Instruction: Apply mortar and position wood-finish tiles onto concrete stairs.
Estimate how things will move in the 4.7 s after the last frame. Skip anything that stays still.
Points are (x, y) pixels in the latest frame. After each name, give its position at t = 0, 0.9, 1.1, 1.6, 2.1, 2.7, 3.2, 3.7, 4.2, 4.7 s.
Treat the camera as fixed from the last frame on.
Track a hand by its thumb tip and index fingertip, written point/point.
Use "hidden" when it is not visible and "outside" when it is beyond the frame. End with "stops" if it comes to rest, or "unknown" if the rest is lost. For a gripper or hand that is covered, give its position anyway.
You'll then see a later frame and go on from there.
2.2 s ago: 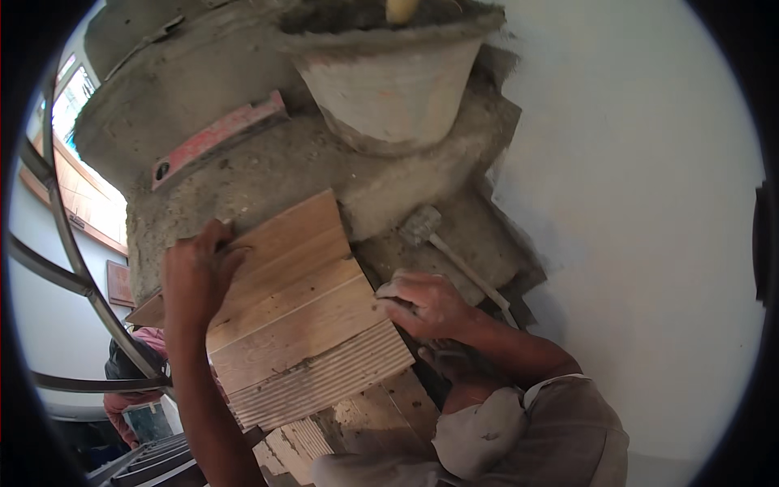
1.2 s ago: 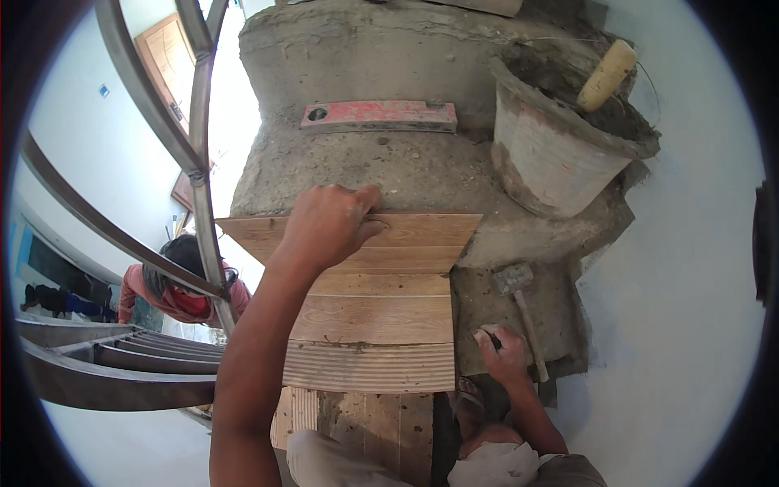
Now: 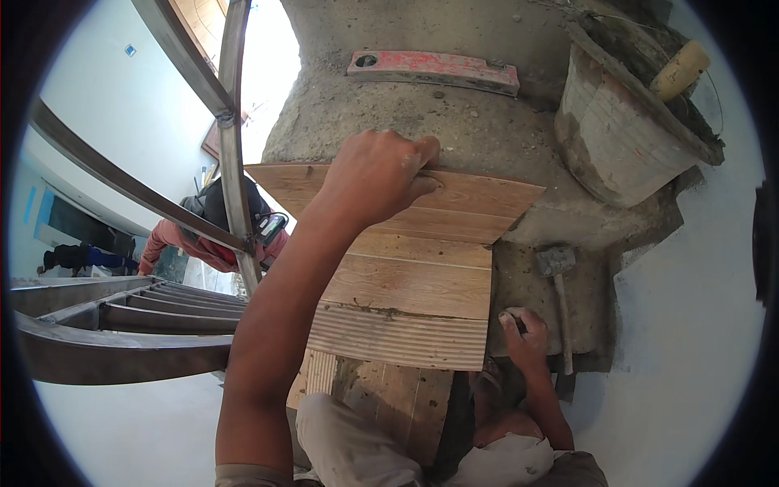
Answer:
wood-finish tile: (402, 214) (397, 217) (409, 211) (404, 212) (403, 215) (403, 207) (405, 205) (432, 201) stops
red spirit level: (435, 68) (435, 68) (435, 68) (428, 64) (427, 71) (561, 161) (338, 240) (332, 218) (324, 211) (319, 212)
left hand: (431, 187)/(417, 167) (431, 186)/(418, 166) (431, 184)/(419, 163) (436, 185)/(423, 163) (430, 185)/(419, 165) (425, 187)/(414, 160) (412, 275)/(383, 256) (354, 232)/(336, 214) (347, 219)/(330, 213) (353, 209)/(332, 208)
right hand: (504, 317)/(507, 312) (512, 318)/(512, 315) (515, 316)/(516, 314) (445, 78)/(446, 59) (459, 88)/(463, 61) (519, 249)/(563, 199) (390, 301)/(399, 267) (524, 234)/(528, 214) (527, 229)/(526, 213) (525, 227)/(522, 213)

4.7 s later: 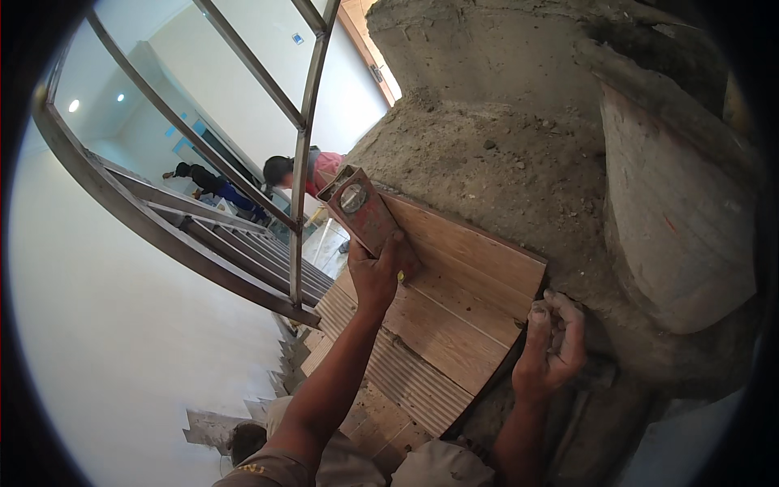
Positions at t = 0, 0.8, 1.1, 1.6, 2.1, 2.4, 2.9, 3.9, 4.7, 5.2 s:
wood-finish tile: (441, 246) (431, 247) (509, 270) (504, 263) (505, 264) (505, 263) (509, 266) stops
left hand: (395, 233)/(383, 227) (403, 236)/(384, 227) (407, 240)/(390, 227) (413, 246)/(396, 231) stops
right hand: (542, 312)/(548, 296) (509, 303)/(535, 281) (412, 223)/(420, 201) (400, 200)/(406, 198) (396, 208)/(405, 208) (398, 207)/(405, 211) (401, 210)/(406, 211) (387, 205)/(395, 205) (402, 198)/(406, 195) (410, 204)/(417, 199)

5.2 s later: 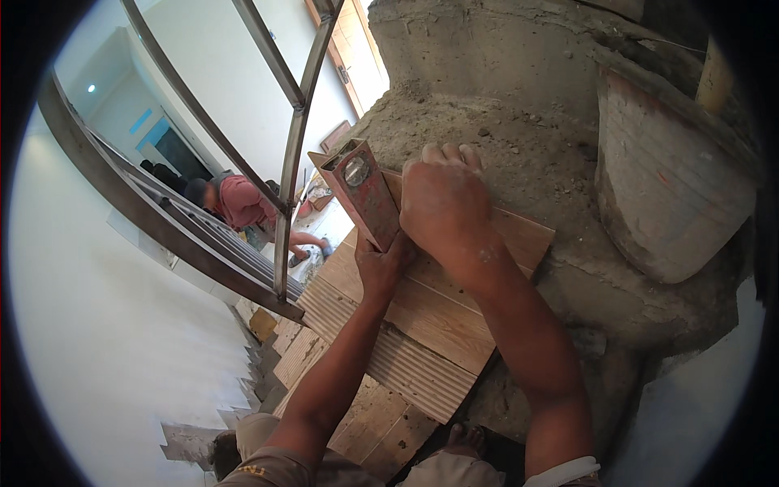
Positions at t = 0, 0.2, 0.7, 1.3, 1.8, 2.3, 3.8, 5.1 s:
wood-finish tile: (515, 237) (514, 237) (449, 222) (451, 226) (451, 228) (443, 226) (446, 232) (441, 228)
left hand: (405, 229)/(386, 215) (405, 230)/(387, 217) (406, 229)/(393, 227) (402, 230)/(392, 231) (403, 230)/(391, 231) (405, 231)/(391, 228) (405, 230)/(390, 225) (406, 229)/(391, 221)
right hand: (414, 182)/(418, 179) (414, 180)/(419, 175) (526, 224)/(539, 194) (549, 248)/(560, 230) (542, 239)/(555, 230) (544, 235)/(554, 230) (540, 226)/(556, 229) (542, 227)/(554, 228)

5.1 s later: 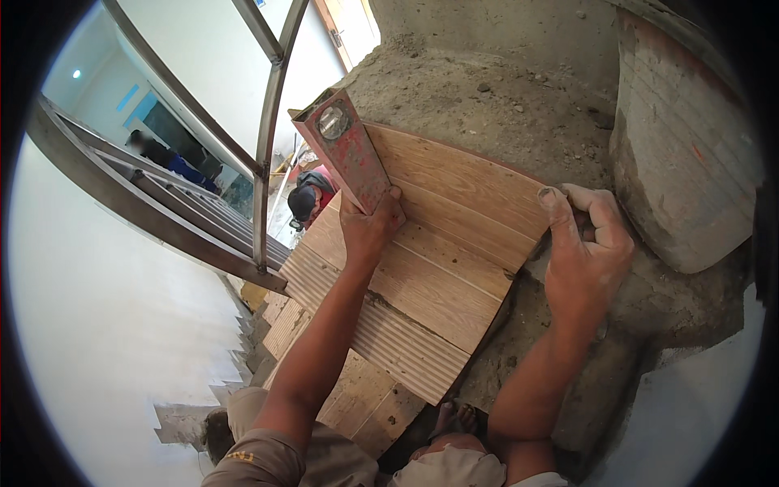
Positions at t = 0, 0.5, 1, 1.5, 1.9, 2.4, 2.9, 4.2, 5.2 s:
wood-finish tile: (432, 189) (420, 190) (427, 193) (428, 196) (445, 198) (462, 194) (449, 198) (444, 194) (451, 195)
red spirit level: (352, 158) (329, 166) (329, 294) (331, 297) (339, 302) stops
left hand: (395, 191)/(378, 182) (370, 193)/(357, 186) (328, 299)/(326, 289) (337, 302)/(317, 268) (467, 378)/(477, 360) (511, 338)/(517, 323) (482, 346)/(485, 325) (484, 267)/(477, 263) (491, 282)/(492, 267)
right hand: (550, 193)/(563, 196) (552, 191)/(565, 193) (550, 186)/(564, 185) (554, 188)/(566, 184) (548, 191)/(560, 187) (542, 182)/(557, 176) (540, 180)/(551, 176) (541, 187)/(556, 181) (543, 186)/(557, 182)

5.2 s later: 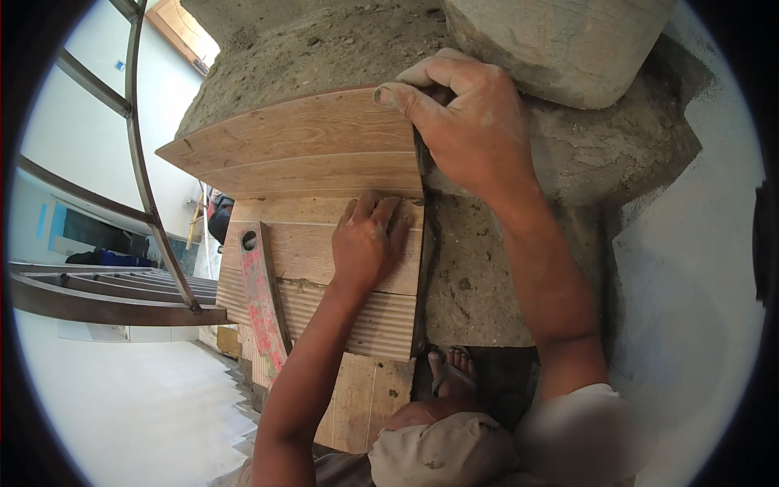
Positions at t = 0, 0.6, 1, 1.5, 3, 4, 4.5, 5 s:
wood-finish tile: (299, 149) (304, 146) (303, 145) (305, 144) (315, 143) (308, 144) (285, 161) (280, 154)
left hand: (405, 218)/(398, 203) (413, 223)/(407, 203) (418, 223)/(410, 205) (426, 226)/(414, 205) (439, 234)/(417, 211) (436, 232)/(412, 202) (441, 231)/(417, 205) (448, 237)/(429, 209)

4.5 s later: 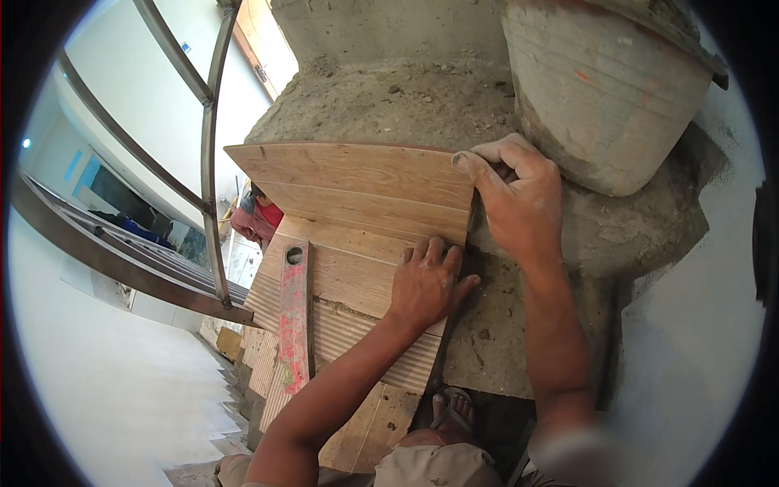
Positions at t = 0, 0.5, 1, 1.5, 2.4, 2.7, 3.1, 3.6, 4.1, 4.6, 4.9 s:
wood-finish tile: (359, 192) (356, 184) (356, 184) (396, 183) (368, 180) (362, 188) (365, 181) (369, 184) (367, 181) (348, 187) (348, 185)
left hand: (473, 281)/(455, 254) (479, 287)/(465, 259) (461, 263)/(455, 239) (443, 66)/(439, 69) (419, 237)/(411, 226) (430, 271)/(428, 263) (431, 264)/(429, 257) (440, 267)/(439, 254) (446, 274)/(435, 249) (453, 274)/(438, 249) (453, 275)/(438, 249)

